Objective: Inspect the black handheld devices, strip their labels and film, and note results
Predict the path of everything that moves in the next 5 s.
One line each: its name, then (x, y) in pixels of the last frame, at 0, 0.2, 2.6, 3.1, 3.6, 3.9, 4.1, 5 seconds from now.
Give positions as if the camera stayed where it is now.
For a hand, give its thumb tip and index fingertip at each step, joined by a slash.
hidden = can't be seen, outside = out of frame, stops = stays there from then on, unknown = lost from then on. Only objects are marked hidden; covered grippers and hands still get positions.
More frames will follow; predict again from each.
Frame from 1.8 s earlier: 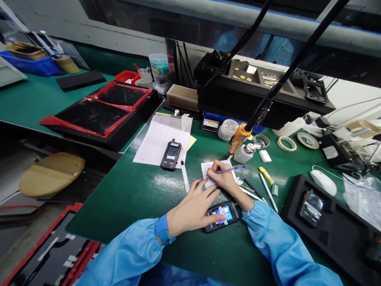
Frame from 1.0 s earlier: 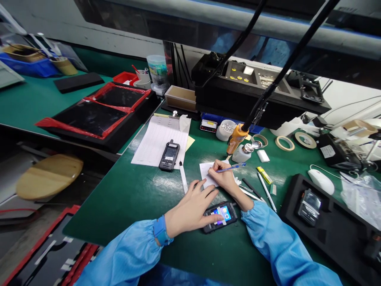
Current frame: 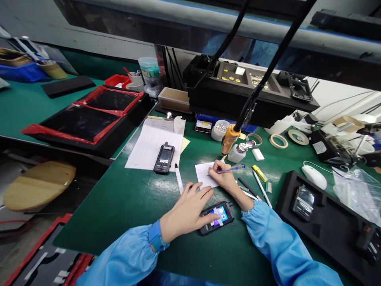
blue ballpoint pen: (230, 169) (231, 166) (227, 203) (232, 206) (236, 210) (246, 205) (246, 205) (230, 209)
black handheld device with lit screen: (215, 218) (215, 218) hidden hidden hidden (217, 213) (213, 208) (203, 197)
right hand: (209, 170)/(217, 173) (212, 169)/(219, 172) (209, 191)/(208, 184) (213, 194)/(209, 190) (214, 191)/(211, 186) (229, 189)/(221, 184) (229, 190)/(221, 184) (199, 227)/(205, 190)

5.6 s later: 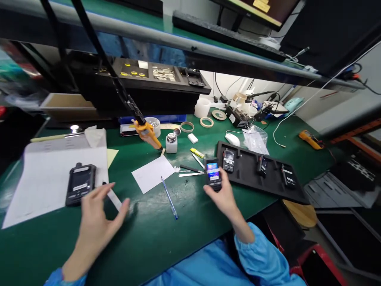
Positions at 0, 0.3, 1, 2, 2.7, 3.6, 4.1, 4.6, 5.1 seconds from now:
black handheld device with lit screen: (213, 174) (250, 164) stops
black handheld device with white labels: (80, 184) (80, 181) (177, 202) (273, 169) (269, 168) stops
black handheld device with dark screen: (262, 165) (262, 165) (262, 165) (262, 165) (222, 174) (149, 182) (148, 186) (153, 183) (153, 183)
clear screen film with label: hidden hidden hidden hidden (223, 173) (146, 182) (149, 184) (151, 182) (146, 191)
left hand: (125, 198)/(113, 183) (100, 180)/(66, 173) (186, 208)/(164, 182) (208, 230)/(211, 216) (205, 213)/(192, 185) (154, 191)/(147, 173) (159, 193)/(148, 175) (156, 192)/(156, 174) (154, 194)/(157, 176)
right hand: (203, 185)/(213, 167) (240, 170)/(250, 162) (186, 221)/(191, 182) (257, 168)/(264, 164) (226, 178)/(219, 168) (161, 183)/(163, 180) (163, 182)/(162, 182) (164, 183)/(164, 185) (165, 193)/(159, 195)

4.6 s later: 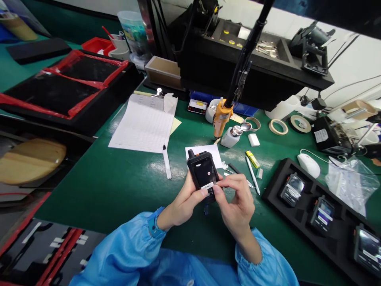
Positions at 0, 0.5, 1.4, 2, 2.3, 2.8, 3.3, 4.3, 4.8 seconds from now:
black handheld device with dark screen: (204, 175) (201, 173) (201, 174) (201, 174) (202, 175) (202, 175) (191, 166) (91, 196) (101, 208)
clear screen film with label: (205, 174) (200, 182) (199, 189) (201, 190) (201, 191) (202, 191) (241, 194) (229, 184) (223, 184)
left hand: (207, 188)/(211, 168) (207, 191)/(215, 172) (205, 192)/(213, 174) (207, 192)/(214, 174) (207, 193)/(214, 173) (207, 192)/(212, 174) (206, 184)/(200, 157) (90, 203)/(82, 192) (95, 218)/(101, 192)
right hand: (216, 182)/(216, 186) (216, 195)/(211, 196) (216, 199)/(212, 200) (214, 199)/(212, 201) (214, 199)/(210, 199) (214, 199)/(212, 202) (239, 190)/(244, 193) (230, 185)/(237, 192) (227, 186)/(234, 193)

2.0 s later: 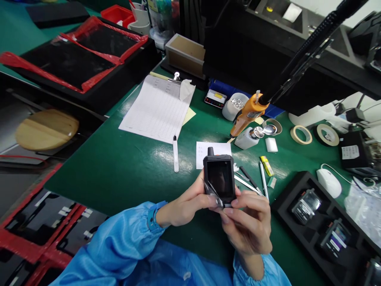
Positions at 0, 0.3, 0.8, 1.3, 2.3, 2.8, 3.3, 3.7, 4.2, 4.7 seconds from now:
black handheld device with dark screen: (219, 180) (219, 180) (220, 180) (208, 165) (105, 177) (125, 190) (24, 212) (111, 175) (129, 189) (147, 192)
clear screen film with label: (213, 195) (213, 195) (214, 196) (259, 208) (245, 192) (238, 191) (240, 189) (239, 192) (236, 191) (229, 196)
left hand: (221, 199)/(229, 179) (221, 199)/(228, 177) (221, 198)/(227, 179) (219, 189)/(214, 156) (99, 186)/(92, 172) (102, 207)/(110, 178) (56, 221)/outside (106, 186)/(99, 172) (107, 205)/(109, 179) (152, 203)/(147, 173)
right hand: (227, 207)/(225, 210) (226, 207)/(224, 208) (227, 207)/(224, 210) (258, 203)/(263, 208) (246, 195)/(252, 203) (244, 196)/(249, 204) (244, 197)/(250, 204) (242, 194)/(248, 201) (238, 191)/(246, 197) (234, 196)/(238, 200)

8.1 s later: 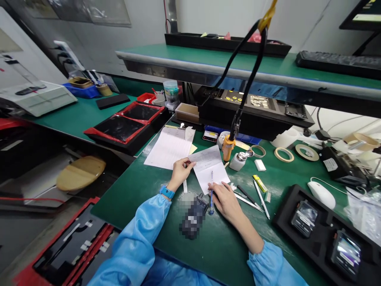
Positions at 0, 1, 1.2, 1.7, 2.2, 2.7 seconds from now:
blue ballpoint pen: (212, 192) (206, 188) (206, 189) (205, 189) (205, 189) (209, 185)
small white paper slip: (205, 159) (206, 160) (207, 160) (205, 160) (204, 159) (190, 142)
left hand: (193, 161)/(194, 163) (196, 163)/(195, 163) (195, 164)/(196, 163) (194, 163)/(193, 164) (193, 161)/(192, 161) (180, 150)/(180, 151)
right hand: (212, 192)/(205, 186) (207, 188)/(200, 188) (206, 190)/(199, 192) (206, 191)/(199, 191) (206, 191)/(199, 191) (211, 186)/(201, 183)

